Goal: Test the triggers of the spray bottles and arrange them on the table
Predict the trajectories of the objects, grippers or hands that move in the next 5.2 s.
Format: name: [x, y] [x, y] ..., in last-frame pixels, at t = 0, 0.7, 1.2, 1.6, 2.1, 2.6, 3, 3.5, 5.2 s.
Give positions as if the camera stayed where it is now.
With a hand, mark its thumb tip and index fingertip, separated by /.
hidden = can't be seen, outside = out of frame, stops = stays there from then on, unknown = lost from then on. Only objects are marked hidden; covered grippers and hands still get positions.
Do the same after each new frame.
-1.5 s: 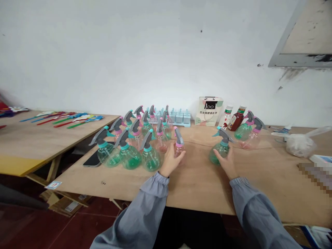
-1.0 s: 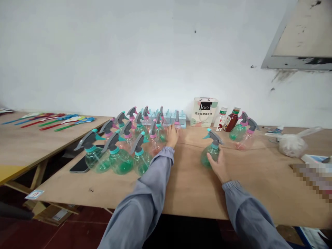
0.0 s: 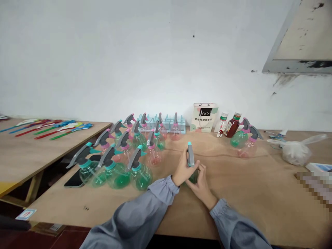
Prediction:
green spray bottle with teal trigger: [192, 169] [178, 181] [181, 183] [180, 182] [181, 180] [183, 177] [183, 174] [180, 164] [175, 139]
pink spray bottle with pink trigger: [249, 145] [251, 145] [229, 154] [220, 158] [220, 158] [220, 158] [220, 158] [220, 159] [189, 171]
left hand: [198, 161]/[191, 147] [188, 162]/[192, 157] [184, 166]/[189, 164] [183, 165]/[187, 163] [184, 163]/[188, 161] [184, 162]/[187, 159] [183, 160]/[185, 159] [186, 161]/[180, 150] [197, 154]/[197, 149]
right hand: [187, 176]/[195, 162] [246, 139]/[264, 139] [226, 153]/[234, 150] [218, 157]/[223, 152] [218, 157]/[223, 152] [218, 157]/[223, 152] [218, 158]/[223, 152] [218, 157]/[223, 152] [239, 134]/[253, 132]

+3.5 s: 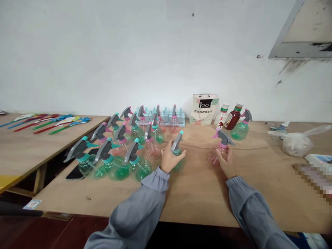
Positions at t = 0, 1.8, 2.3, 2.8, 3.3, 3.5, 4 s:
green spray bottle with teal trigger: [177, 156] [171, 130] stops
pink spray bottle with pink trigger: [218, 151] [187, 163] [183, 166] [182, 169] stops
green spray bottle with pink trigger: [241, 128] [241, 128] [231, 136] [224, 144] [215, 154] stops
left hand: [185, 153]/[179, 143] [195, 147]/[196, 141] [188, 152]/[195, 144] [186, 155]/[191, 151] [182, 152]/[186, 149] [183, 152]/[187, 148] [183, 153]/[190, 147]
right hand: [216, 150]/[222, 144] [240, 126]/[254, 124] [227, 136]/[237, 132] unknown

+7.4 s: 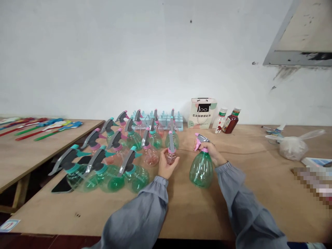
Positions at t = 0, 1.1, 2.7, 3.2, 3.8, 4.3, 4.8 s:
green spray bottle with teal trigger: [172, 134] [172, 134] [172, 134] [172, 134] [173, 138] [171, 160] [171, 160]
pink spray bottle with pink trigger: [171, 155] [171, 155] [174, 155] [193, 167] [201, 175] [198, 175] [197, 176]
green spray bottle with pink trigger: [202, 165] [200, 164] hidden [242, 137] stops
left hand: [177, 157]/[168, 149] [177, 157]/[168, 149] [180, 160]/[171, 150] [197, 175]/[186, 158] [178, 143]/[169, 134] [177, 165]/[167, 154] [177, 165]/[167, 153]

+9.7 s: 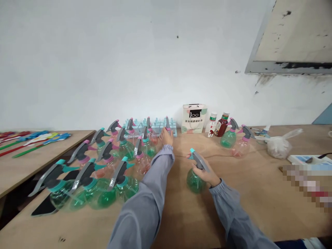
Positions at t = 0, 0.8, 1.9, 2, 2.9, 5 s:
green spray bottle with teal trigger: [197, 176] [187, 185] [185, 183] [186, 182] [185, 180] [257, 158]
right hand: [191, 165]/[186, 155] [181, 162]/[173, 157] [186, 160]/[180, 155] [186, 160]/[182, 155] [184, 159]/[181, 156] [254, 162]/[268, 160]

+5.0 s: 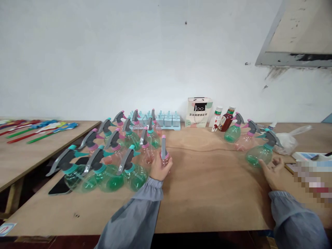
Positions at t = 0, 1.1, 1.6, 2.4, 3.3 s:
pink spray bottle with pink trigger: [164, 158] [196, 165] [194, 165] [191, 167] [189, 166]
green spray bottle with teal trigger: [134, 174] [134, 174] [159, 159] [162, 156] [162, 156]
right hand: [257, 157]/[271, 156] [189, 149]/[187, 145] [189, 149]/[184, 144] [187, 151]/[184, 150] [186, 149]/[184, 148]

